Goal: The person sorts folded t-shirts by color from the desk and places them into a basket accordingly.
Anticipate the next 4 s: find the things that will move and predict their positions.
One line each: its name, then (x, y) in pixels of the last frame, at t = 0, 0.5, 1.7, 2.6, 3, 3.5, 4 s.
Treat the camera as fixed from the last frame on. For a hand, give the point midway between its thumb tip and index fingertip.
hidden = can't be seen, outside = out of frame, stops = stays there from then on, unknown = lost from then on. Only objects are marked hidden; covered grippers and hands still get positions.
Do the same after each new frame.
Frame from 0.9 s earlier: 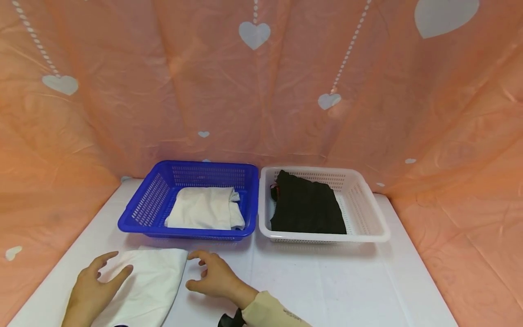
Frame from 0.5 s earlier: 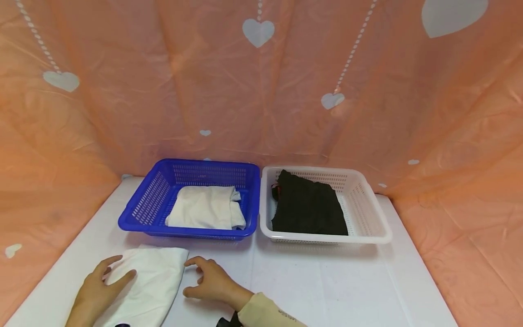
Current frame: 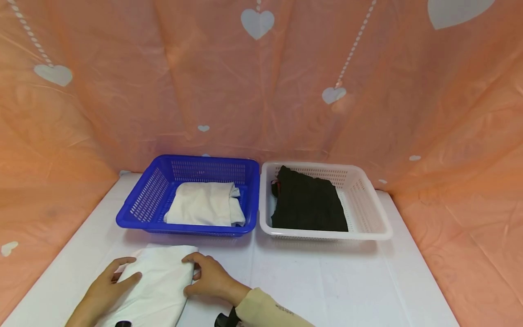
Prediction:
folded white t-shirt: (155, 285) (163, 289) (168, 270) (182, 217) (189, 203) (192, 202) (195, 193)
left hand: (134, 265) (150, 265) (142, 249) (149, 215) (159, 201) (163, 196) (165, 188)
right hand: (180, 278) (175, 285) (175, 258) (201, 213) (208, 201) (210, 200) (212, 194)

